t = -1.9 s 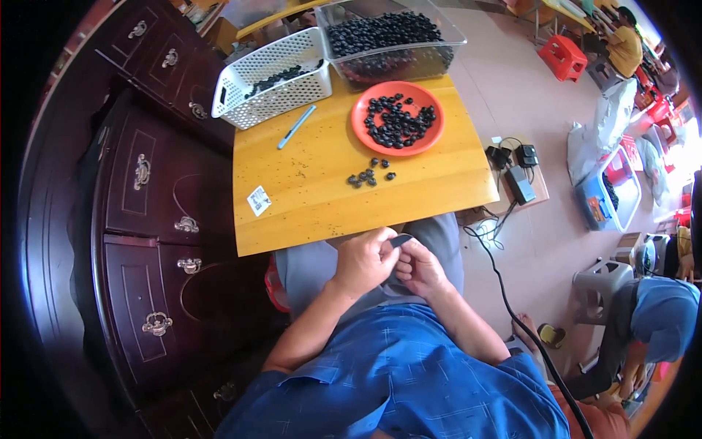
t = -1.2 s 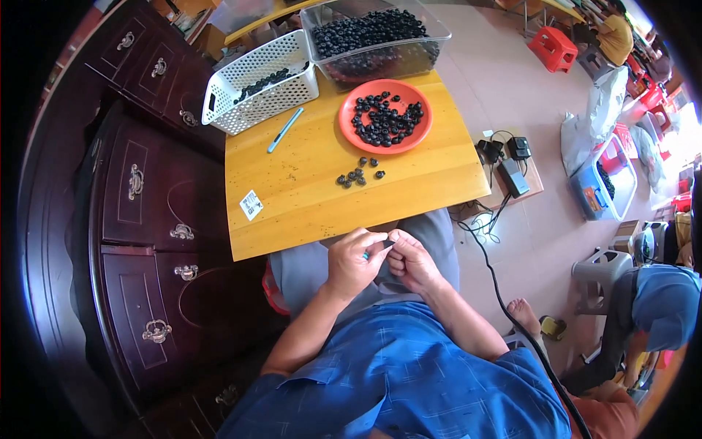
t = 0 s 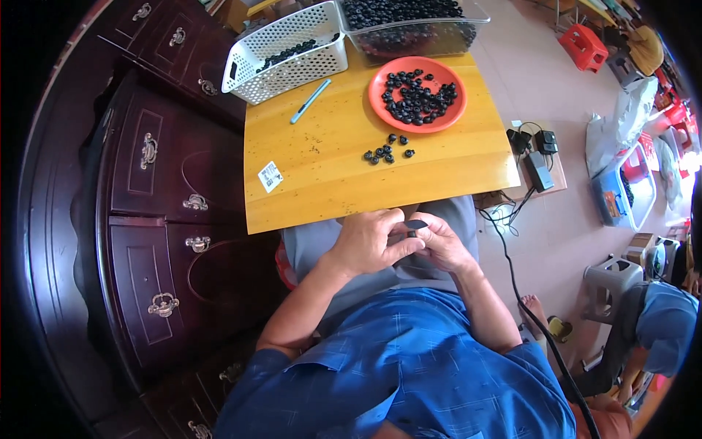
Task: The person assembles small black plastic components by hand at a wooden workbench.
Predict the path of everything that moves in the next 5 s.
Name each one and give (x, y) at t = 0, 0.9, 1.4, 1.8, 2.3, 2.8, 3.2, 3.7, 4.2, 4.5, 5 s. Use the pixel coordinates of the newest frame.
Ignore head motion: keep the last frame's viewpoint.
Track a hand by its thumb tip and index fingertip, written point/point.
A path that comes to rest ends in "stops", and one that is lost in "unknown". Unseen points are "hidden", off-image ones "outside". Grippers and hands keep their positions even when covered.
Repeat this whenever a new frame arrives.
small knife with turquoise handle: (406, 227) (396, 189) (406, 162) (415, 218) (410, 227) (404, 237) (392, 228) (403, 226) (403, 228) (400, 184) (409, 150)
handful of black plastic parts: (412, 234) (425, 225) (436, 238) hidden hidden hidden hidden hidden hidden (428, 236) (433, 239)
small black plastic part: (409, 154) (409, 154) hidden hidden hidden hidden (413, 222) (410, 234) hidden hidden hidden
left hand: (423, 242)/(395, 235) (418, 201)/(402, 194) (408, 164)/(407, 150) (415, 220)/(416, 210) (413, 232)/(417, 224) (407, 230)/(412, 221) (416, 232)/(397, 227) (423, 243)/(395, 228) (421, 240)/(391, 231) (418, 195)/(407, 182) (406, 155)/(401, 143)
right hand: (417, 225)/(412, 237) (432, 216)/(420, 229) (431, 213)/(423, 225) (427, 214)/(421, 223) (424, 219)/(422, 226) (421, 216)/(418, 228) (425, 216)/(415, 228) (419, 224)/(406, 228) (411, 226)/(410, 230) (430, 219)/(419, 232) (429, 214)/(420, 228)

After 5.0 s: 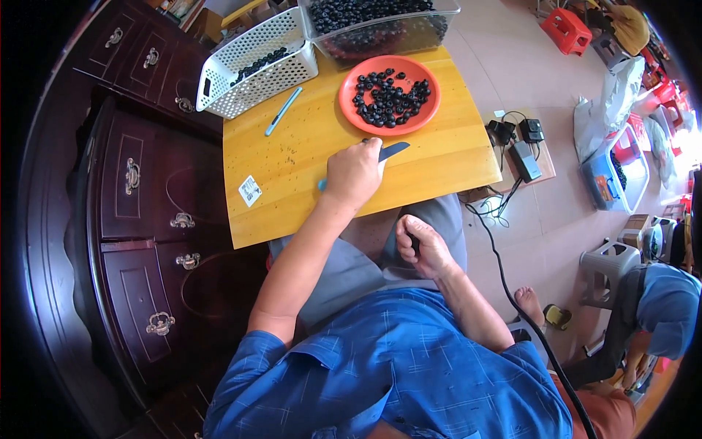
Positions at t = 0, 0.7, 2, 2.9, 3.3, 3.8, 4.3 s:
small knife with turquoise handle: (384, 154) (400, 208) (373, 232) (384, 234) (363, 176) (367, 183) (382, 234)
handful of black plastic parts: (415, 243) hidden hidden hidden (407, 246) (403, 245) (401, 252)
left hand: (381, 159)/(376, 147) (409, 213)/(399, 210) (398, 246)/(371, 233) (401, 246)/(376, 237) (364, 181)/(362, 163) (367, 188)/(362, 181) (384, 239)/(379, 232)
right hand: (409, 217)/(401, 233) (416, 213)/(408, 224) (406, 223)/(395, 230) (398, 229)/(398, 232) (408, 222)/(397, 237) (400, 220)/(390, 230) (388, 232)/(388, 238)

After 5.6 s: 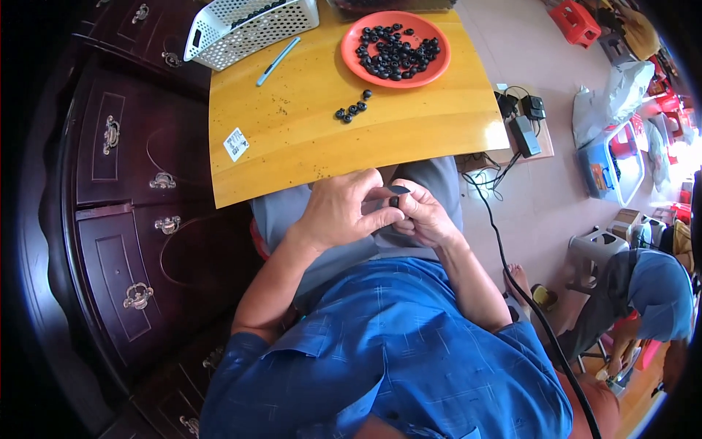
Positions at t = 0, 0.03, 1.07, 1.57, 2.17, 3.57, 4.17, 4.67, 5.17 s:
small knife with turquoise handle: (388, 192) (390, 193) (386, 191) (367, 167) (352, 122) (352, 200) (347, 200) (356, 203) (373, 203)
handful of black plastic parts: hidden hidden hidden hidden (408, 199) (399, 226) (398, 231) (399, 225) (398, 225)
small black plastic part: (394, 201) (394, 203) (396, 187) (397, 180) hidden hidden hidden hidden hidden
small black plastic part: (347, 119) (347, 119) (347, 119) (347, 119) hidden (376, 210) (378, 207) (380, 204) (385, 202)
left hand: (404, 217)/(375, 196) (404, 219)/(375, 195) (405, 205)/(374, 201) (385, 177)/(370, 177) (352, 127)/(347, 119) (362, 210)/(359, 190) (375, 211)/(374, 215) (385, 211)/(366, 201) (392, 219)/(364, 208)
right hand: (409, 194)/(393, 201) (410, 196)/(395, 204) (408, 188)/(402, 195) (407, 171)/(395, 183) (405, 171)/(400, 190) (384, 203)/(377, 209) (388, 207)/(380, 212) (393, 197)/(380, 204) (391, 201)/(377, 202)

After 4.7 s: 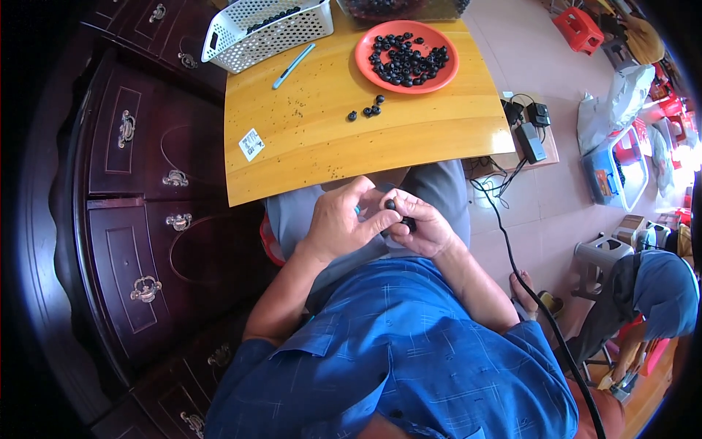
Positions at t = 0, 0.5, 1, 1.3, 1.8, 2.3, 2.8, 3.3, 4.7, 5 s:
small knife with turquoise handle: (367, 202) (383, 203) (372, 175) (341, 117) (365, 164) (381, 193) (374, 200) (393, 192) (360, 126) (380, 190)
small black plastic part: (352, 115) (352, 115) (352, 115) (352, 115) (370, 172) (383, 181) (396, 190) (396, 201) hidden hidden
left hand: (395, 209)/(377, 200) (401, 218)/(375, 208) (394, 192)/(369, 190) (355, 129)/(341, 119) (366, 178)/(358, 175) (389, 204)/(387, 194) (391, 199)/(387, 191) (410, 216)/(382, 197) (367, 137)/(352, 135) (388, 204)/(374, 199)
right hand: (402, 197)/(390, 204) (401, 201)/(387, 202) (408, 192)/(397, 200) (414, 186)/(400, 200) (404, 187)/(394, 197) (399, 189)/(392, 199) (408, 183)/(395, 190) (408, 197)/(386, 197) (409, 190)/(400, 196) (401, 189)/(390, 198)

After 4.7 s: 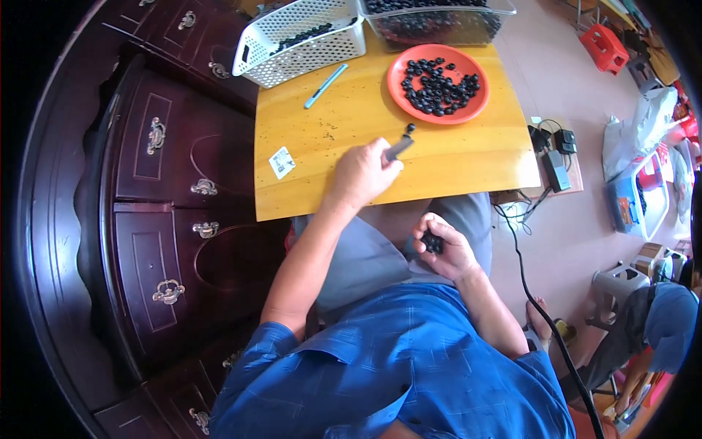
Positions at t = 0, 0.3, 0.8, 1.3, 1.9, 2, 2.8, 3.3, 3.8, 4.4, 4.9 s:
small knife with turquoise handle: (392, 153) (407, 219) (411, 228) (407, 227) (403, 233) (403, 233) (400, 235) (396, 235) (392, 236) (388, 238) (387, 237)
handful of black plastic parts: (432, 243) (427, 244) (427, 243) (427, 243) (428, 243) (428, 243) (425, 246) (422, 244) (420, 245) (417, 245) (414, 245)
left hand: (398, 164)/(383, 161) (414, 233)/(400, 227) (420, 233)/(419, 221) (415, 234)/(423, 218) (412, 229)/(413, 223) (412, 229)/(414, 223) (411, 233)/(409, 226) stops
right hand: (435, 220)/(426, 225) (428, 219)/(416, 226) (429, 216)/(415, 226) (427, 217)/(415, 225) (426, 219)/(416, 223) (424, 221)/(413, 223) (420, 220)/(411, 229) (417, 221)/(407, 229) (417, 221)/(408, 230) (416, 219)/(401, 226) (409, 221)/(397, 226)

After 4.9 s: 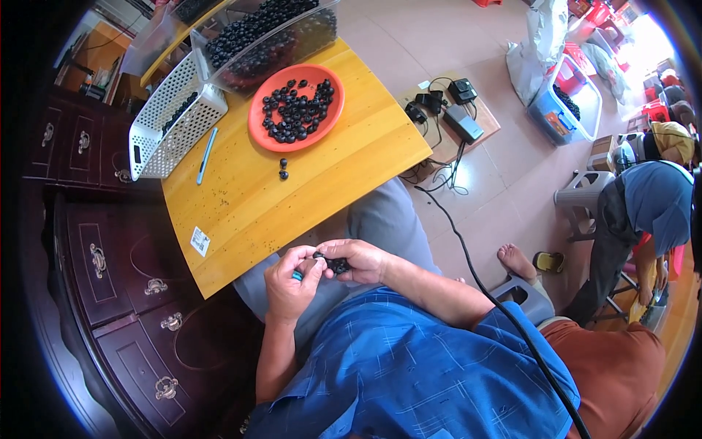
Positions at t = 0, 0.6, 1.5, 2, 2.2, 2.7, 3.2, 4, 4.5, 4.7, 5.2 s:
small knife with turquoise handle: (303, 272) (301, 271) (304, 272) (307, 270) (304, 269) (298, 270) (299, 271) (249, 371) (279, 351) (280, 300) (291, 274)
left hand: (320, 260)/(315, 253) (321, 259)/(315, 252) (321, 261)/(315, 253) (318, 258)/(312, 256) (316, 256)/(309, 256) (316, 257)/(309, 252) (318, 259)/(310, 251) outside (276, 424)/(266, 433) (312, 287)/(304, 277) (312, 261)/(304, 250)

